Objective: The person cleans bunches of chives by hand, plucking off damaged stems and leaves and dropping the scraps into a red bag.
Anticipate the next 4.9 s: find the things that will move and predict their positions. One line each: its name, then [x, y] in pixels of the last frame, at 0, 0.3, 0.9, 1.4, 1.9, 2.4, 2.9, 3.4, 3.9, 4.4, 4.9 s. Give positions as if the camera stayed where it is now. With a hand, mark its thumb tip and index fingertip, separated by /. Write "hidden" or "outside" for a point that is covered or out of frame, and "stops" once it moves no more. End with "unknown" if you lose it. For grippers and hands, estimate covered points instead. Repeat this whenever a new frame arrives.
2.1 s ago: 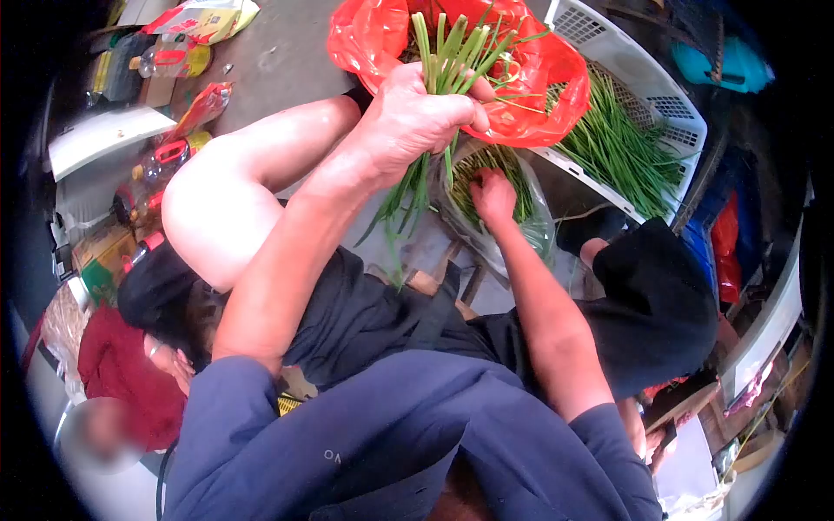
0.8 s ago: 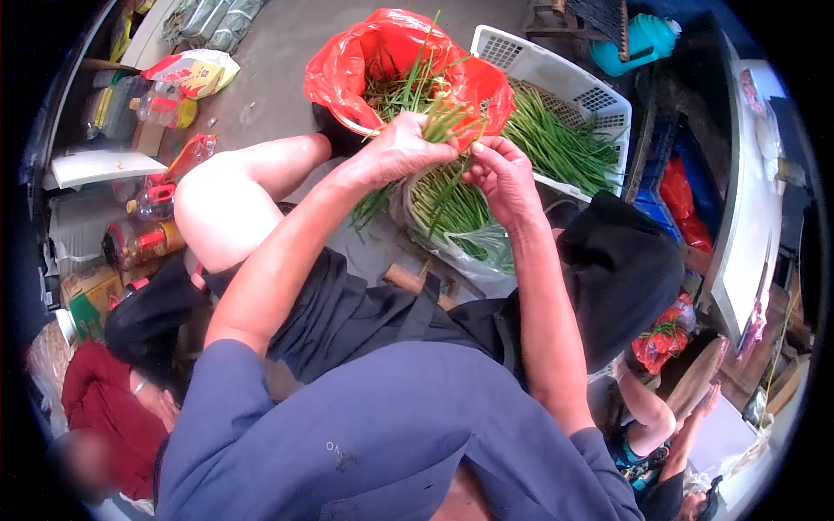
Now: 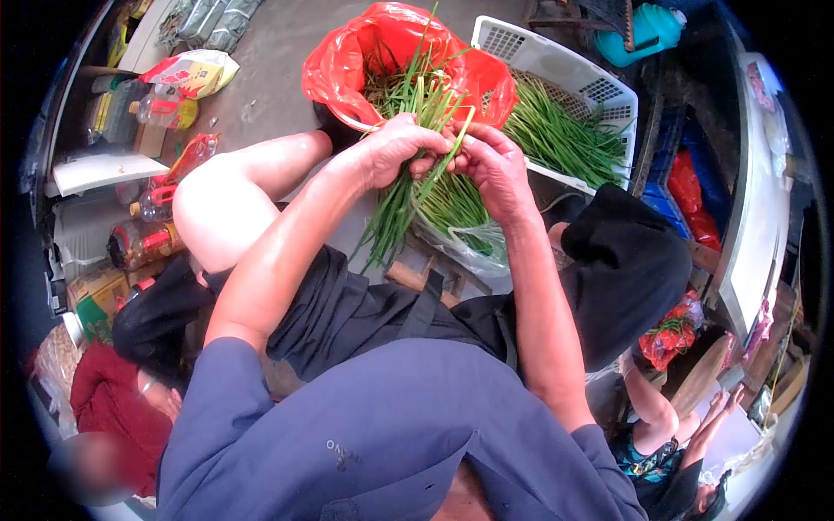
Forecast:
bunch of green chives: [408, 167] [406, 163] [400, 156] [391, 152] [403, 153] [400, 152] [402, 153] [398, 157] [402, 157] [401, 155] [390, 153]
single green chive stalk: [439, 171] [432, 183] [412, 184] [411, 174] [413, 182] [410, 176] [404, 181] [402, 186] [412, 184] [413, 182] [396, 188]
left hand: [451, 145]/[456, 149] [457, 141]/[456, 145] [442, 140]/[441, 146] [433, 121]/[433, 121] [445, 136]/[449, 140] [442, 133]/[443, 134] [446, 135]/[445, 137] [447, 137]/[447, 141] [448, 141]/[448, 144] [447, 134]/[449, 136] [438, 146]/[439, 148]
right hand: [470, 134]/[460, 128] [467, 135]/[460, 135] [496, 122]/[492, 123] [472, 89]/[461, 93] [457, 119]/[446, 122] [453, 120]/[445, 123] [454, 123]/[442, 127] [456, 125]/[450, 131] [474, 122]/[470, 124] [463, 112]/[456, 120] [454, 124]/[457, 139]

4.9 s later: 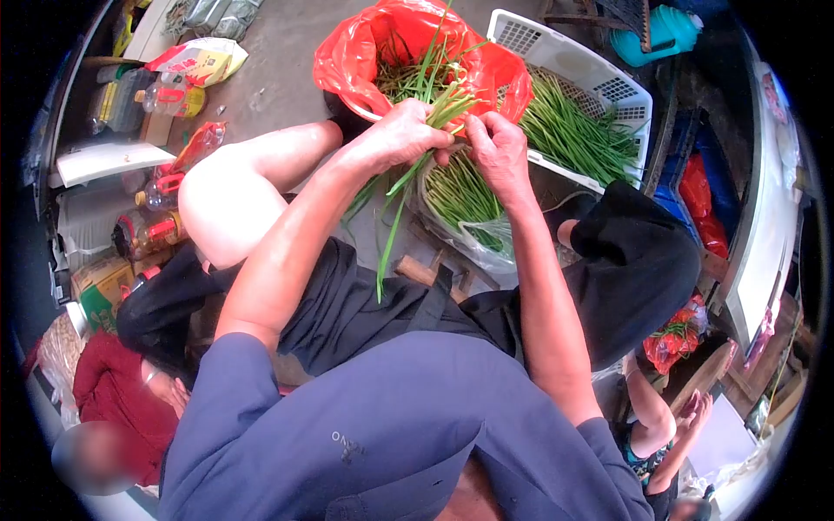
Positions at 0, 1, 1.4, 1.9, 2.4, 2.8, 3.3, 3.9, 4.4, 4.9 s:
bunch of green chives: [404, 147] [355, 88] [347, 79] [358, 88] [405, 157] [420, 167] [410, 160] [392, 143] [400, 140] [411, 136]
single green chive stalk: hidden hidden hidden hidden [470, 176] [465, 183] [439, 166] [415, 154] [425, 150] [428, 141]
left hand: [454, 141]/[454, 143] [380, 41]/[388, 43] [377, 45]/[373, 47] [393, 50]/[388, 57] [461, 142]/[462, 142] [477, 159]/[475, 158] [459, 147]/[455, 145] [433, 128]/[432, 127] [439, 112]/[442, 116] [454, 126]/[453, 126]
right hand: [470, 119]/[472, 134] [466, 172]/[465, 177] [453, 182]/[462, 181] [470, 173]/[476, 169] [490, 145]/[484, 140] [500, 132]/[487, 127] [471, 143]/[467, 149] [489, 68]/[485, 71] [463, 92]/[452, 98] [462, 106]/[451, 114]

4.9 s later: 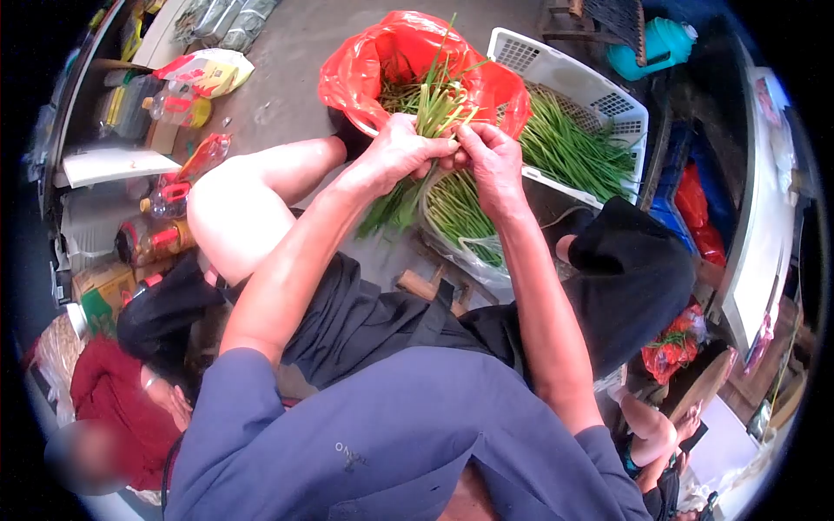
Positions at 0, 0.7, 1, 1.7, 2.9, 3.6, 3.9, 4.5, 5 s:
bunch of green chives: [414, 154] [401, 166] [394, 148] [379, 119] [398, 151] [424, 176] [421, 169] [420, 164] [405, 156]
single green chive stalk: [430, 159] [422, 180] [420, 172] hidden hidden hidden hidden hidden hidden
single green chive stalk: hidden hidden hidden hidden [469, 193] [461, 183] [448, 179] [447, 179] [472, 187]
left hand: [455, 144]/[454, 144] [443, 149]/[446, 156] [427, 119]/[436, 129] [413, 86]/[411, 96] [445, 136]/[447, 129] [475, 168]/[471, 162] [462, 146]/[456, 141] [461, 150]/[455, 142] [445, 139]/[440, 139]
right hand: [462, 125]/[452, 133] [480, 108]/[471, 113] [452, 101]/[455, 102] [455, 204]/[455, 200] [496, 149]/[493, 140] [502, 136]/[495, 131] [471, 149]/[467, 145] [467, 154]/[465, 158] [496, 139]/[493, 142]

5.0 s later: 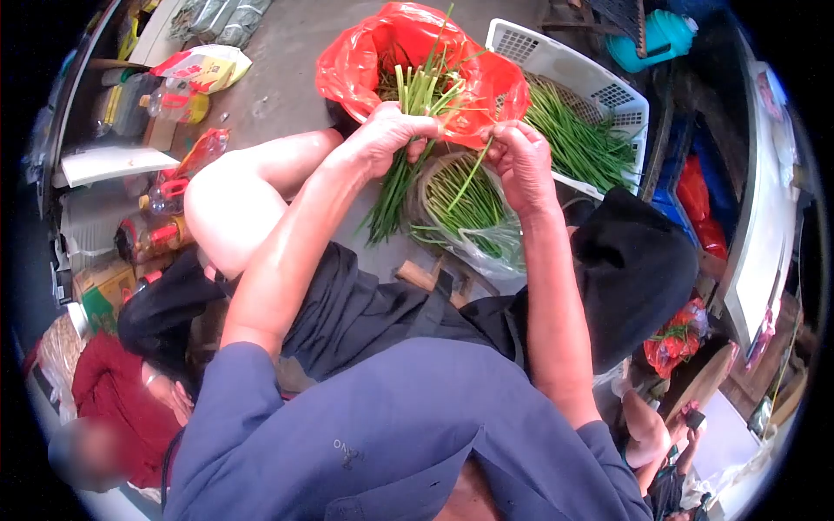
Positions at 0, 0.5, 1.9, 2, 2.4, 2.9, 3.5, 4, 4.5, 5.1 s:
bunch of green chives: [403, 146] [386, 137] [406, 151] [406, 151] [406, 152] [389, 134] [371, 113] [365, 107] [372, 113] [411, 164]
single green chive stalk: [470, 176] [411, 144] [425, 168] [425, 169] [426, 177] [387, 192] hidden hidden hidden hidden
left hand: [443, 128]/[438, 128] [414, 106]/[417, 106] [443, 128]/[441, 126] [445, 129]/[442, 128] [445, 129]/[445, 127] [421, 118]/[434, 109] [382, 65]/[409, 62] [387, 62]/[382, 71] [397, 66]/[397, 69] [463, 150]/[462, 149]
right hand: [495, 128]/[492, 131] [465, 60]/[463, 60] [452, 115]/[444, 118] [452, 117]/[443, 120] [457, 118]/[448, 123] [472, 86]/[466, 92] [461, 180]/[468, 192] [444, 208]/[449, 202] [454, 194]/[456, 188] [484, 137]/[470, 143]

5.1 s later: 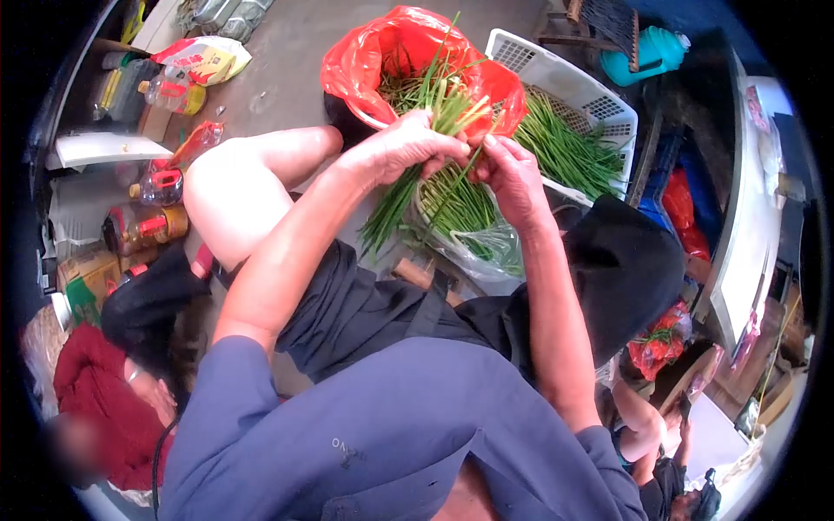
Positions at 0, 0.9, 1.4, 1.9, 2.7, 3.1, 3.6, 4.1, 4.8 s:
single green chive stalk: [459, 181] [457, 180] [440, 174] [452, 169] [437, 171] [441, 174] [437, 176] [433, 175] [421, 169]
left hand: [468, 149]/[467, 147] [473, 152]/[468, 149] [465, 150]/[458, 148] [475, 155]/[470, 155] [465, 151]/[460, 152] [467, 155]/[467, 159] [470, 149]/[472, 152] [465, 147]/[465, 152] [452, 122]/[455, 134]
right hand: [487, 137]/[473, 143] [481, 135]/[474, 144] [493, 134]/[483, 145] [478, 132]/[471, 146] [484, 129]/[469, 142] [483, 130]/[469, 145] [479, 130]/[467, 142] [472, 136]/[460, 146] [485, 107]/[484, 101]

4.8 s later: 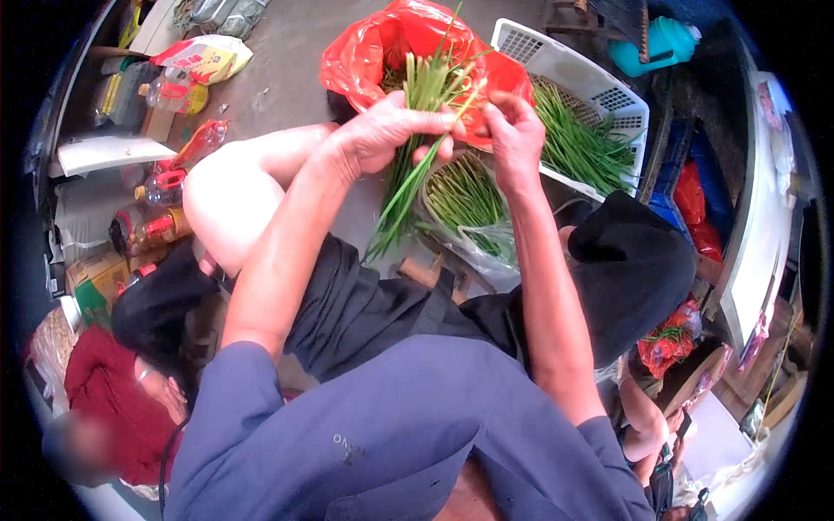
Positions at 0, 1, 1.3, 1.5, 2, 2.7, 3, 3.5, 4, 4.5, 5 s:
bunch of green chives: [414, 143] [384, 104] [384, 105] [387, 110] [413, 147] [422, 158] [423, 156] [427, 158] [422, 154] [412, 134] [401, 111]
single green chive stalk: hidden hidden hidden hidden [469, 180] [448, 171] [443, 167] [435, 184] [434, 174] [399, 185] hidden
left hand: [453, 121]/[457, 132] [411, 72]/[419, 73] [414, 72]/[421, 72] [419, 76]/[425, 75] [462, 144]/[463, 143] [467, 153]/[465, 151] [466, 144]/[464, 146] [471, 147]/[469, 151] [464, 142]/[464, 148] [445, 119]/[445, 129] [440, 88]/[438, 95]
right hand: [489, 102]/[489, 95] [447, 193]/[447, 191] [442, 196]/[445, 193] [454, 180]/[456, 179] [493, 134]/[484, 134] [480, 131]/[480, 145] [505, 121]/[492, 131] [479, 126]/[472, 138] [494, 119]/[477, 127] [479, 145]/[471, 155] [442, 203]/[445, 202]

